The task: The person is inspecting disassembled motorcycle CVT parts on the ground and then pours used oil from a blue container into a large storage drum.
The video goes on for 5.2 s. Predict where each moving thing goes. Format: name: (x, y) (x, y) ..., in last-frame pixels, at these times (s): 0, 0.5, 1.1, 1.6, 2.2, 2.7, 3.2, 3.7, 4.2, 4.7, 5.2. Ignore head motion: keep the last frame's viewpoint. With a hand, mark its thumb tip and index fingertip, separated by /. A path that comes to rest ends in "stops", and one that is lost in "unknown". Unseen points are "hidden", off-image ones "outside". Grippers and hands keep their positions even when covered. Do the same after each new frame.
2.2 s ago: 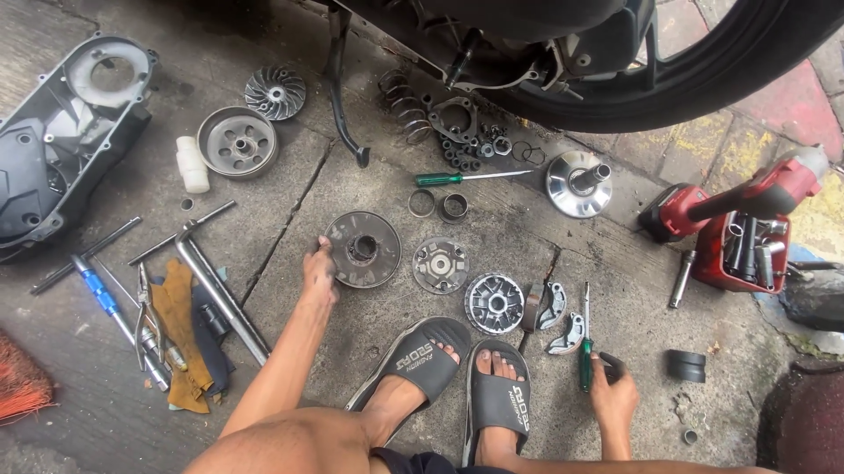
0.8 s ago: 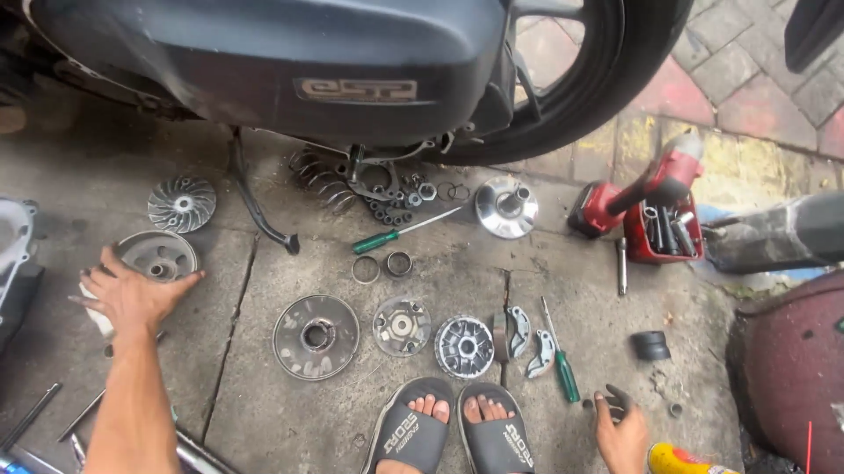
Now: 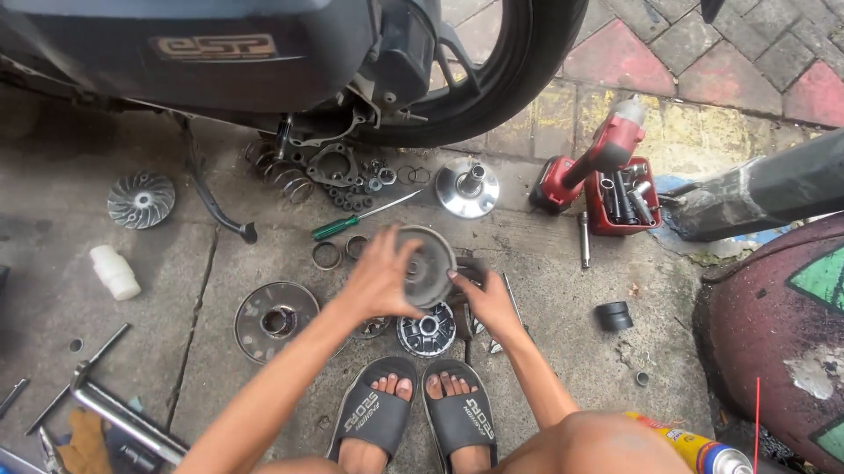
round steel clutch bell: (422, 266) (433, 251) (421, 264) stops
finned aluminium pulley face: (141, 200) (141, 200) (141, 200) (141, 200) (145, 212) (156, 239) (354, 298) (423, 289) (479, 266) (531, 250) (540, 252)
left hand: (422, 324)/(421, 243) (444, 293)/(431, 233) (311, 236)/(300, 223) (160, 207)/(125, 197) (148, 211)/(85, 219) (149, 234)/(96, 218) (352, 295)/(316, 212) (423, 284)/(391, 207) (398, 275)/(380, 226) (388, 288)/(378, 244) (254, 357)/(261, 341)
right hand: (444, 275)/(451, 262) (488, 253)/(480, 258) (495, 292)/(498, 287) (542, 352)/(541, 344) (559, 375)/(555, 368) (508, 330)/(506, 316) (453, 289)/(427, 255) (474, 285)/(473, 236) (517, 284)/(518, 250) (557, 266)/(559, 245) (555, 268)/(570, 257)

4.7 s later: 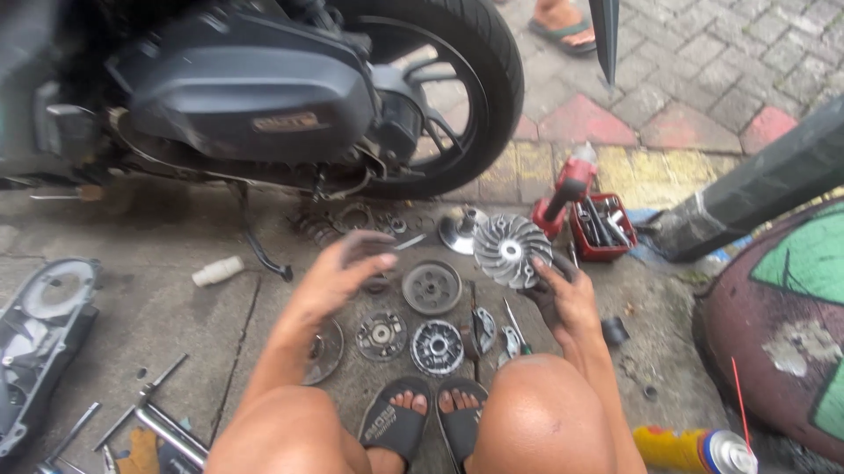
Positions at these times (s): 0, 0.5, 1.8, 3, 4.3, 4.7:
finned aluminium pulley face: (512, 250) (533, 266) (523, 275) stops
large black socket: (615, 332) (615, 332) (610, 326) (561, 298) stops
long chrome socket: (574, 254) (574, 254) (574, 254) (592, 275) (592, 293) (592, 293)
left hand: (395, 257)/(389, 238) (297, 348)/(301, 342) (259, 391)/(267, 384) (249, 410)/(255, 412) unknown
right hand: (531, 258)/(536, 248) (545, 278)/(561, 272) (587, 327)/(628, 309) (603, 290)/(608, 289) (606, 342)/(615, 325) (633, 374)/(645, 357)

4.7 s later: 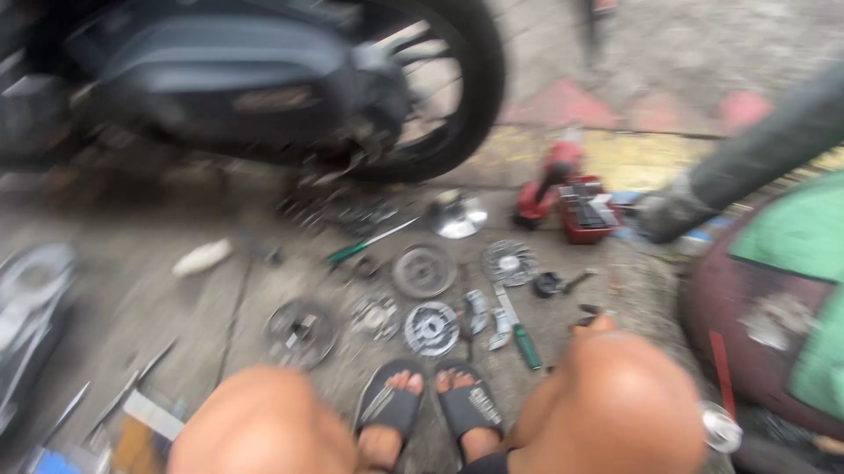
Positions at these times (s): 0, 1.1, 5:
left hand: (308, 343)/(306, 343) outside unknown
right hand: (612, 357)/(624, 340) (379, 231)/(365, 237) outside

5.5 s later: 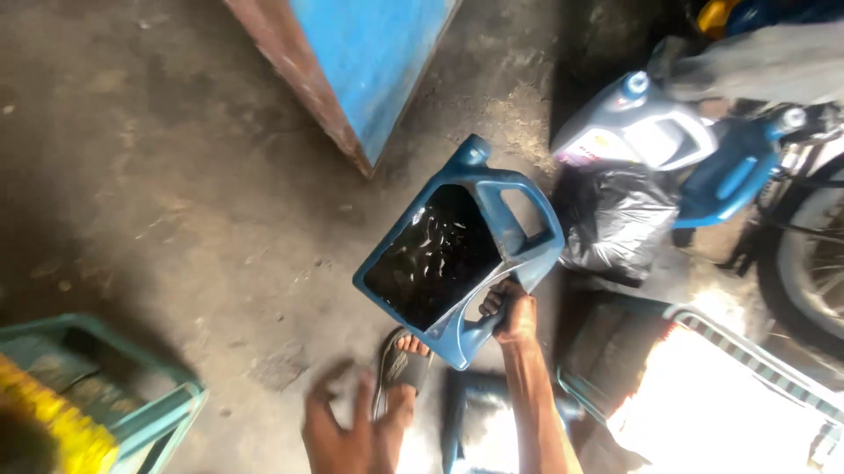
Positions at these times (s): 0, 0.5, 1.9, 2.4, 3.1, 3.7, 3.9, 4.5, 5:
blue cut-open oil jug: (458, 257) outside hidden hidden hidden hidden hidden hidden hidden
blue screw cap: (476, 145) (543, 124) hidden hidden hidden hidden hidden hidden hidden
left hand: (370, 376)/(349, 370) outside unknown
right hand: (498, 290)/(511, 296) outside unknown

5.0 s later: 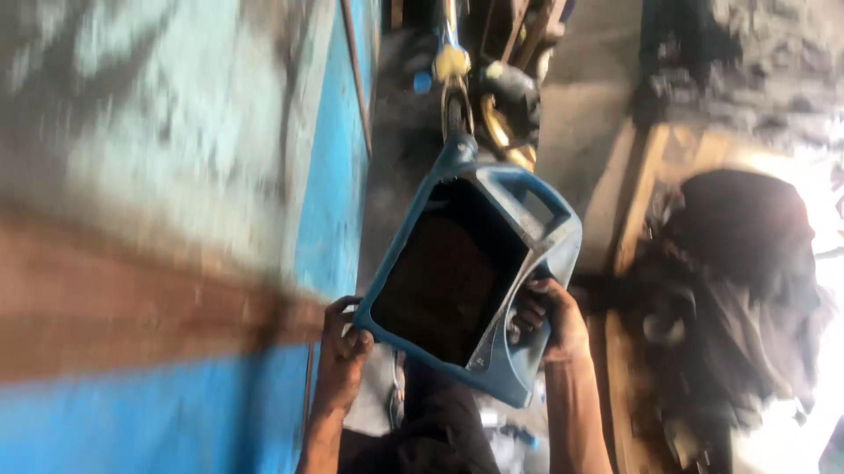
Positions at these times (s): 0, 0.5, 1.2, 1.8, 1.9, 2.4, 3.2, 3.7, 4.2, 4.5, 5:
blue cut-open oil jug: (468, 276) (464, 99) outside outside outside outside outside outside outside outside outside
blue screw cap: (463, 145) outside outside outside outside outside outside outside outside outside outside
left hand: (370, 336)/(362, 306) (379, 66)/(385, 74) outside outside outside outside outside outside outside outside outside
right hand: (533, 286)/(545, 306) (521, 118)/(531, 131) outside outside outside outside outside outside outside outside outside

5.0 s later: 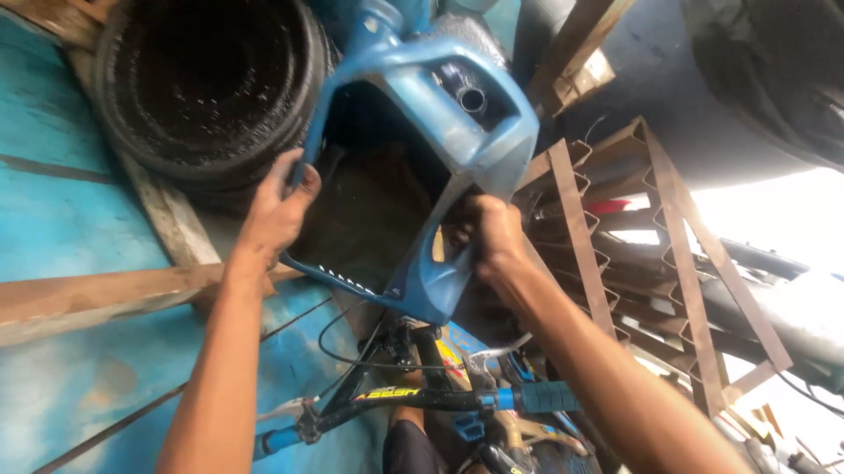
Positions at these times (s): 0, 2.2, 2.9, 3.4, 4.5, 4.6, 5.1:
blue cut-open oil jug: (406, 178) (439, 148) (439, 146) (456, 159) (428, 168) (428, 166) (406, 180)
blue screw cap: (380, 13) hidden hidden hidden (215, 128) stops
left hand: (314, 157)/(308, 153) (345, 37)/(329, 25) (326, 85)/(303, 65) unknown
right hand: (461, 208)/(458, 207) (484, 179)/(490, 169) (486, 174)/(495, 173) (495, 193)/(510, 189) (478, 207)/(491, 209) (476, 209)/(486, 210) (449, 212)/(454, 209)

